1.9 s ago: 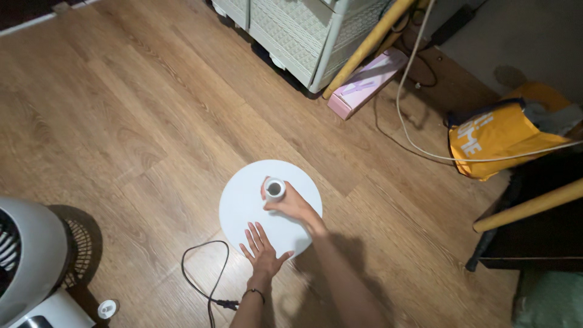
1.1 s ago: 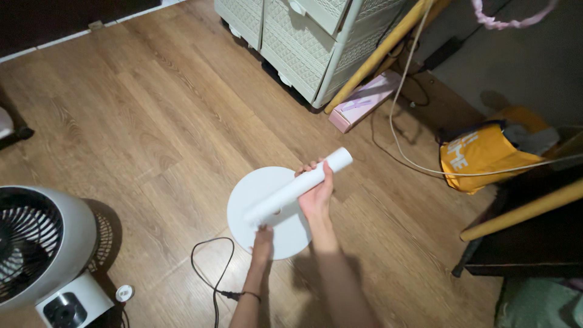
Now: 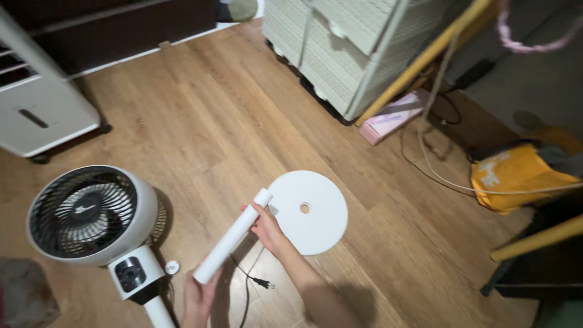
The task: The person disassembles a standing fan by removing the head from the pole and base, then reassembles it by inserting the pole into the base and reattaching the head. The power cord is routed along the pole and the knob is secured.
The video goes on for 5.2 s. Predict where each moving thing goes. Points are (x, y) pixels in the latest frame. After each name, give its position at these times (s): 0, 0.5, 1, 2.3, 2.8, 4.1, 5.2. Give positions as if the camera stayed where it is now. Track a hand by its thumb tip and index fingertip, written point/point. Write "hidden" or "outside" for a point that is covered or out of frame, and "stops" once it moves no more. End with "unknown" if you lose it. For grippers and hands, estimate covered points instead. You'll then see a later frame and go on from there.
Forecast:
white extension pole tube: (233, 237) (205, 238) (209, 236) (216, 235) stops
round white fan base: (305, 212) (305, 212) (305, 212) (310, 212) (301, 209) (303, 232) (307, 231)
left hand: (197, 266)/(209, 257) (214, 265)/(208, 262) (211, 248)/(207, 244) (274, 218)/(266, 210) (254, 211)/(256, 205) (252, 230)/(255, 213) (259, 224)/(262, 230)
right hand: (253, 203)/(250, 202) (200, 247)/(209, 238) (207, 243)/(220, 234) (345, 222)/(352, 223) (348, 218)/(346, 212) (366, 225)/(366, 222) (351, 240)/(346, 243)

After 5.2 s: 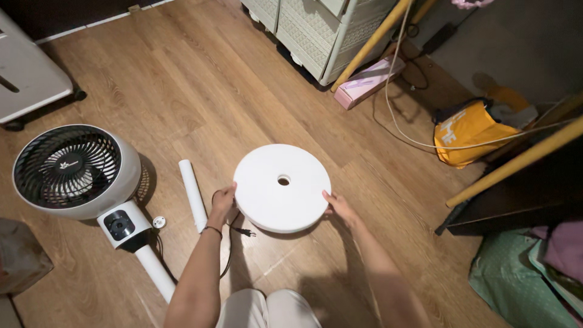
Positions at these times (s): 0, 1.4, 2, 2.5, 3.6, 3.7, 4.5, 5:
white extension pole tube: (193, 196) (193, 196) (193, 196) (193, 196) (227, 198) (229, 194) (236, 191) (252, 190)
round white fan base: (282, 187) (294, 184) (292, 182) (291, 180) (284, 177) stops
fan head with upper pole and cord: (80, 179) (80, 179) (80, 179) (80, 179) (80, 179) (80, 179) (66, 168) (59, 151)
left hand: (235, 183)/(240, 190) (259, 202)/(253, 194) (258, 201)/(249, 192) (232, 205)/(232, 200) (211, 229)/(209, 227) (188, 246)/(170, 246) (201, 236)/(183, 249) (202, 206)/(185, 217)
right hand: (323, 192)/(319, 196) (325, 190)/(333, 186) (321, 188)/(331, 181) (323, 196)/(329, 195) (221, 200)/(226, 196) (225, 198)/(230, 194) (233, 193)/(232, 181) (251, 193)/(260, 182)

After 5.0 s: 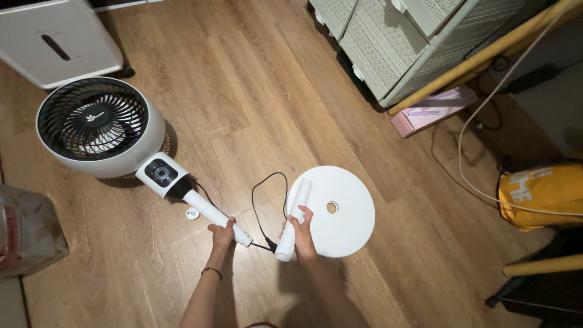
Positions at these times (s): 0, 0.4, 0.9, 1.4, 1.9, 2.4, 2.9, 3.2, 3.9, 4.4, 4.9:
white extension pole tube: (294, 219) (291, 230) (304, 236) (300, 234) (301, 227) (302, 228) (304, 226) (310, 226) (314, 229) (323, 239) (338, 239)
left hand: (233, 216)/(213, 223) (233, 208)/(230, 207) (240, 194)/(239, 196) (246, 199)/(238, 203) (245, 195)/(247, 196) (251, 194)/(253, 197) (251, 191)/(254, 197) (254, 192)/(259, 199) stops
right hand: (291, 219)/(301, 208) (297, 253)/(301, 235) (308, 246)/(307, 230) (302, 243)/(305, 223) (302, 234)/(305, 215) (302, 234)/(305, 216) (290, 232)/(296, 215) (290, 229)/(294, 210) (298, 231)/(298, 213) (306, 242)/(312, 223) (315, 242)/(326, 221)

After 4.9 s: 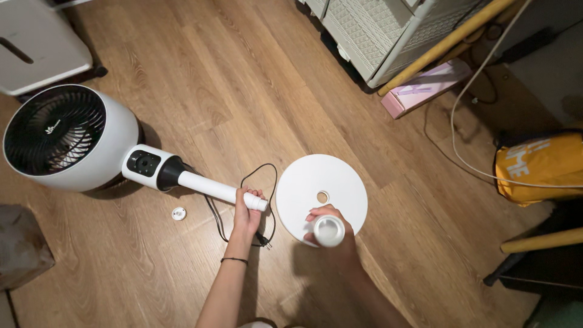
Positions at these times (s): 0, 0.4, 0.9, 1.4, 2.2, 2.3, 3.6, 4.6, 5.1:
white extension pole tube: (328, 231) (334, 241) (310, 209) (318, 216) (314, 210) (316, 208) (314, 223) (323, 220) (323, 230)
left hand: (245, 186)/(248, 193) (243, 185)/(249, 191) (237, 181)/(248, 189) (230, 179)/(249, 186) (246, 178)/(250, 185) (248, 175)/(251, 184) (251, 184)/(254, 191) (256, 191)/(259, 198) (257, 191)/(260, 200)
right hand: (303, 237)/(313, 214) (297, 244)/(316, 214) (295, 221)/(303, 191) (292, 224)/(297, 200) (283, 214)/(285, 196) (284, 212)/(285, 196) (283, 213)/(289, 219) (292, 226)/(290, 211) (294, 221)/(292, 207)

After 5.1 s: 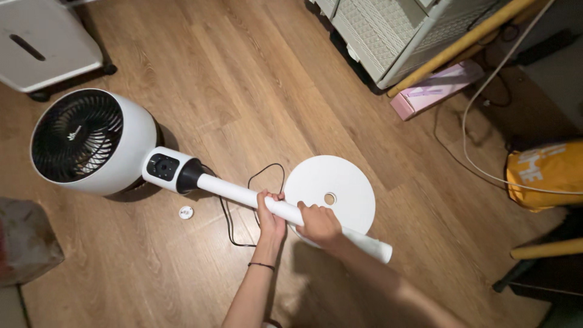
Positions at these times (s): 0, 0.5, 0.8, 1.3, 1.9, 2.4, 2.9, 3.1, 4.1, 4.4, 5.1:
white extension pole tube: (332, 231) (328, 230) (331, 231) (334, 232) (336, 230) (333, 234) (332, 234) (336, 238) (326, 246) (332, 240) (338, 228)
fan head with upper pole and cord: (99, 145) (100, 149) (99, 146) (103, 145) (103, 152) (104, 153) (108, 151) (108, 154) (101, 162) (97, 164) (76, 78)
left hand: (265, 190)/(268, 200) (267, 195)/(270, 203) (267, 195)/(269, 204) (270, 193)/(273, 202) (259, 193)/(265, 197) (256, 190)/(255, 194) (258, 193)/(258, 198) (259, 193)/(258, 199) (210, 184)/(215, 190) (217, 184)/(216, 188) (233, 146)/(234, 151)
right hand: (302, 222)/(300, 208) (299, 234)/(302, 233) (292, 231)/(295, 220) (296, 223)/(297, 225) (314, 230)/(309, 208) (310, 239)/(304, 227) (313, 243)/(308, 238) (311, 244)/(310, 236) (314, 253)/(312, 243) (319, 250)/(319, 240) (327, 238)/(324, 224)

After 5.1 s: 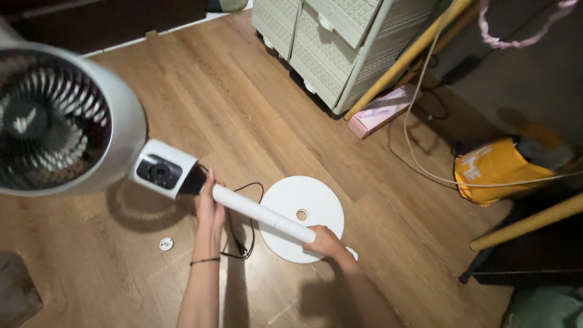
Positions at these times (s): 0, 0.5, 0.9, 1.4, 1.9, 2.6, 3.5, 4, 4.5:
white extension pole tube: (314, 238) (303, 206) (299, 208) (322, 207) (311, 197) (320, 200) (311, 196) stops
fan head with upper pole and cord: (69, 128) (81, 7) (130, 10) (169, 24) (176, 26) (251, 18) (347, 34) (385, 49) (376, 56)
left hand: (210, 173)/(212, 178) (234, 111)/(233, 115) (269, 120)/(262, 115) (282, 124)/(273, 117) (280, 115)/(267, 105) (324, 128)/(320, 121) (343, 145)/(339, 128) (336, 151)/(332, 136) (332, 153)/(334, 136)
right hand: (305, 248)/(301, 236) (306, 225)/(320, 218) (302, 231)/(323, 212) (308, 245)/(334, 221) (299, 244)/(312, 213) (307, 243)/(313, 212) (298, 217)/(311, 201) (295, 209)/(308, 198) (299, 212)/(303, 202)

